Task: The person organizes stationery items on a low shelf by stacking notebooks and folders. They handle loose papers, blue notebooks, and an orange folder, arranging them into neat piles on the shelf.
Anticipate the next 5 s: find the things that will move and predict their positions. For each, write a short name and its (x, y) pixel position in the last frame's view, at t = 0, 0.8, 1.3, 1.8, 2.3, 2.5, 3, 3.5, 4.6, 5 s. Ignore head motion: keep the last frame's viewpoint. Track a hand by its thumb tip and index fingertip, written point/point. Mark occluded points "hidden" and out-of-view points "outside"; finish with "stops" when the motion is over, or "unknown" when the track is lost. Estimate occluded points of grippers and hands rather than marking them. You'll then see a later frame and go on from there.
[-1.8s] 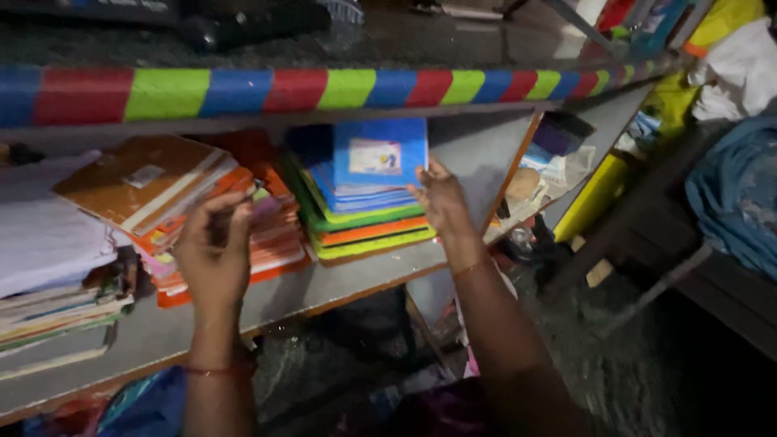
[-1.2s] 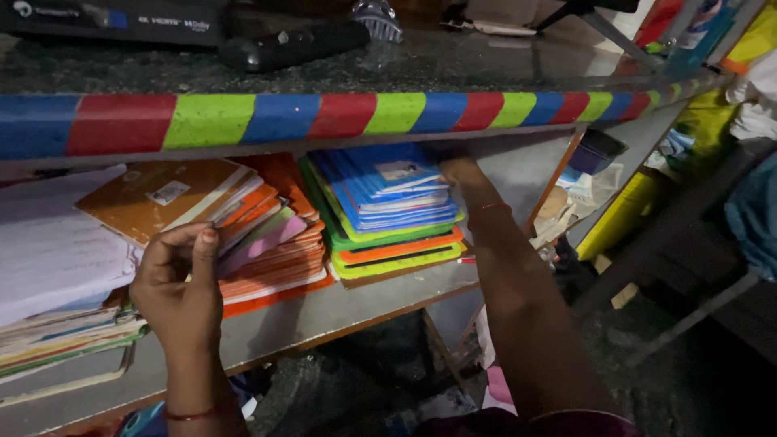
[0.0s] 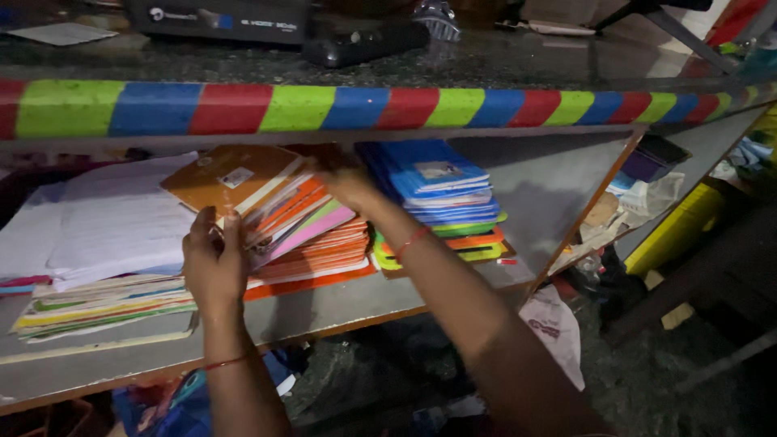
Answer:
bundle of small brown and orange notebooks: (249, 194) (304, 210) (353, 192) (451, 170) (468, 175) stops
loose white papers: (115, 221) (115, 221) (115, 221) (115, 221) (115, 221) (120, 219) (223, 230) (261, 228) (240, 248) (222, 240)
left hand: (235, 217)/(209, 211) (303, 246)/(271, 230) (328, 230)/(306, 207) (275, 224)/(253, 211) (219, 260)/(201, 234) (175, 250)/(171, 233) (235, 267)/(251, 247) (210, 259)/(129, 260) (231, 273)/(218, 266) (182, 291)/(199, 263)
right hand: (313, 165)/(318, 145) (389, 190)/(368, 201) (397, 187)/(391, 184) (487, 177)/(486, 171) (421, 174)/(437, 157) (376, 191)/(380, 179) (313, 204)/(276, 212) (315, 237)/(312, 209) (315, 219)/(295, 227) (354, 186)/(338, 182)

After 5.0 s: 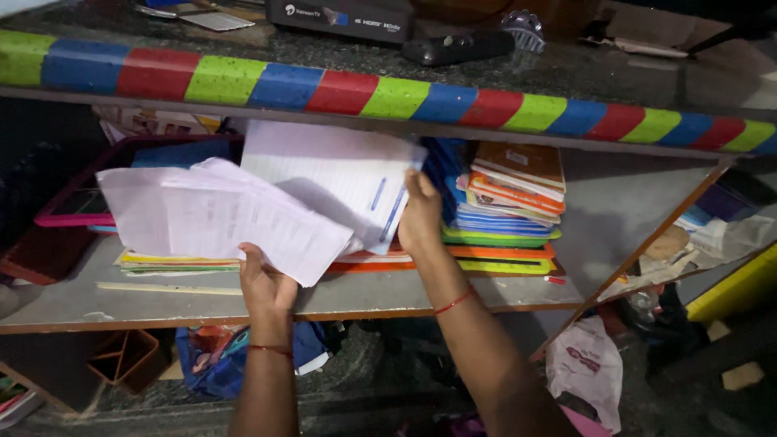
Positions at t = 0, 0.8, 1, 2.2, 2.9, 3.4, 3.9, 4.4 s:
loose white papers: (285, 200) (314, 200) (323, 191) (427, 176) (487, 180) (463, 183) (393, 199) (432, 210)
orange notebook: (378, 161) (378, 161) (378, 161) (378, 161) (377, 160) (357, 182) (316, 183) (380, 198)
left hand: (247, 243)/(264, 223) (303, 229)/(271, 206) (313, 232)/(282, 206) (335, 206)/(327, 193) (385, 197)/(368, 190) (320, 181)/(321, 194) (311, 215)/(328, 238) (359, 222)/(348, 212)
right hand: (409, 174)/(394, 170) (391, 217)/(390, 185) (376, 226)/(378, 193) (460, 175)/(480, 150) (517, 177)/(545, 149) (494, 182)/(518, 167) (432, 201)/(442, 172) (436, 199)/(437, 193)

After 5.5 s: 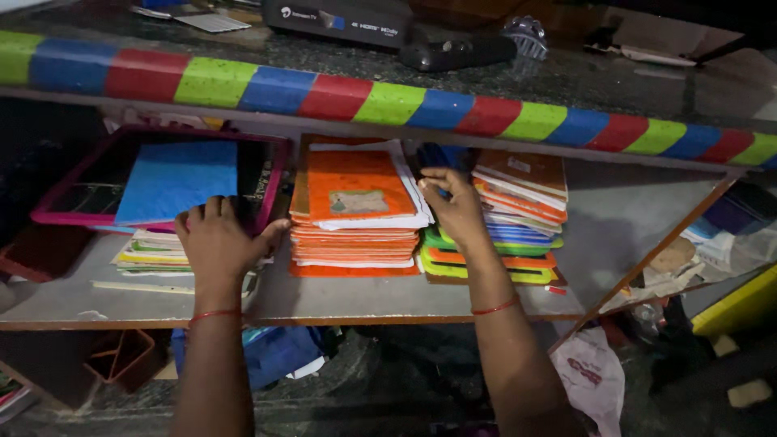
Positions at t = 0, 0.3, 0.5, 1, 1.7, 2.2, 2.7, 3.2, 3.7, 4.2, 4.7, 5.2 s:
bundle of small brown and orange notebooks: (520, 185) (520, 185) (520, 185) (525, 191) (507, 174) (351, 186) (354, 206) (356, 222) stops
blue notebook: (180, 182) (192, 198) (202, 205) (213, 189) (203, 187) (245, 190) (362, 196) (409, 178) (391, 179) (384, 176) (370, 176) (370, 176)
large pink-framed slate: (109, 180) (109, 180) (109, 180) (109, 180) (109, 180) (109, 180) (109, 180) (109, 180) (145, 196) (155, 201) (170, 207) (310, 193)
left hand: (282, 223)/(225, 202) (264, 259)/(235, 223) (201, 239)/(194, 219) (197, 231)/(199, 224) (173, 233)/(188, 208) (222, 228)/(232, 207) (335, 226)/(333, 209) (328, 230)/(311, 218) (127, 234)/(126, 211) (181, 231)/(191, 214) (262, 250)/(245, 220) (460, 268)/(445, 227)
right hand: (420, 185)/(423, 171) (463, 174)/(464, 167) (517, 186)/(530, 176) (507, 222)/(540, 183) (529, 201)/(532, 178) (357, 239)/(357, 198) (425, 188)/(414, 165) (451, 185)/(453, 170) (442, 187)/(439, 176) (430, 181)/(440, 162) (434, 195)/(450, 170) (564, 195)/(563, 194)

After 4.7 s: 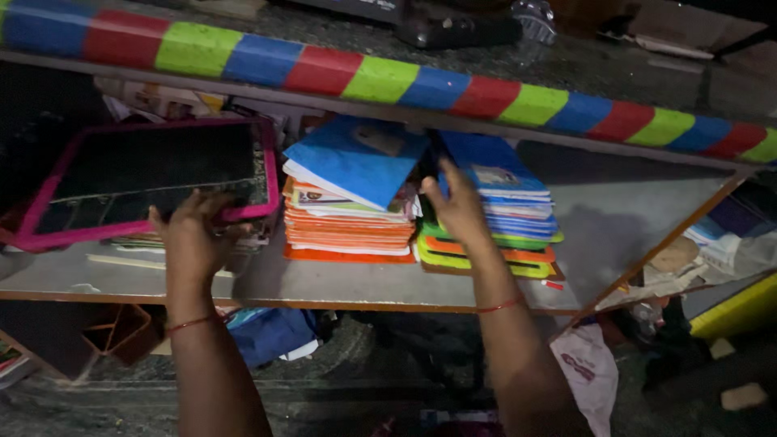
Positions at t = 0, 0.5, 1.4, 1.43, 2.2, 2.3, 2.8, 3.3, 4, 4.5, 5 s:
large pink-framed slate: (152, 176) (291, 167) (291, 167) (291, 167) (291, 167) (291, 167) (291, 167) (291, 167) (169, 172) (27, 223) (187, 163)
stack of blue notebooks: (504, 188) (504, 188) (502, 188) (502, 188) (522, 209) (521, 210) (571, 193) (421, 168) (439, 188) stops
left hand: (249, 226)/(232, 195) (446, 253)/(434, 212) (457, 201)/(439, 205) (457, 202)/(439, 204) (457, 183)/(463, 198) (470, 179)/(471, 195) (512, 161)/(471, 135) (332, 115)/(335, 121) (185, 211)/(182, 196) (54, 230)/(61, 212) (107, 214)/(103, 211)
right hand: (426, 179)/(444, 155) (558, 186)/(558, 185) (546, 206)/(537, 219) (545, 208)/(537, 218) (589, 210)/(557, 217) (576, 211)/(565, 218) (619, 191)/(593, 183) (471, 151)/(464, 146) (490, 166)/(485, 164) (528, 156)/(529, 146) (476, 336)/(435, 250)

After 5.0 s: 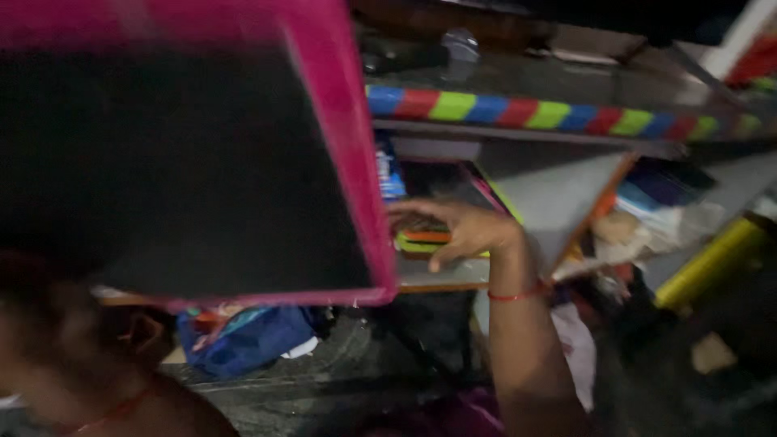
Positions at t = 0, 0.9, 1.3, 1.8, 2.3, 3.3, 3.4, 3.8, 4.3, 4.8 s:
large pink-framed slate: (182, 158) (535, 302) (518, 312) (521, 266) (484, 192) (475, 199) stops
stack of blue notebooks: (387, 170) (387, 170) (387, 170) (387, 170) (387, 170) (387, 170) (387, 170) (387, 170) (311, 144) (216, 152)
small pink-framed slate: (443, 182) (471, 177) (494, 174) (523, 138) (512, 149) (460, 167) (451, 168) stops
left hand: (114, 208)/(109, 207) (445, 222)/(442, 205) (460, 185)/(455, 172) (470, 137)/(473, 135) (453, 159)/(467, 144) (446, 212)/(463, 192) (451, 219)/(454, 201) (290, 148)/(242, 134) (268, 170)/(255, 162) (236, 177)/(227, 184)
right hand: (432, 272)/(394, 211) (652, 274)/(636, 263) (613, 273)/(595, 270) (633, 271)/(610, 265) (536, 209)/(528, 227) (500, 203)/(522, 205) (501, 185)/(532, 178) (414, 168)/(418, 155) (380, 148)/(381, 136) (351, 134)/(355, 118)

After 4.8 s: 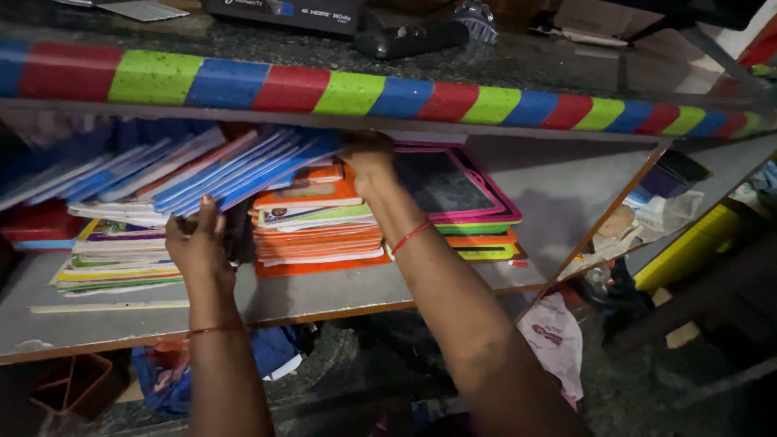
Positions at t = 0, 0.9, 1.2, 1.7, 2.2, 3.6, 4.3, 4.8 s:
blue notebook: (285, 170) (368, 167) (467, 175) (446, 187) (446, 187) (455, 179) (461, 187) (456, 179)
stack of blue notebooks: (182, 170) (215, 174) stops
left hand: (207, 200)/(196, 207) (355, 205)/(337, 175) (376, 213)/(355, 172) (356, 213)/(343, 181) (420, 247)/(410, 242) (447, 239)/(412, 210) (438, 219)/(416, 210) (431, 226)/(425, 219)
right hand: (338, 145)/(343, 126) (453, 145)/(458, 126) (519, 187)/(523, 182) (498, 202)/(498, 195) (496, 200)/(525, 187) (479, 224)/(492, 200) (493, 215)/(508, 203) (489, 192)/(502, 178)

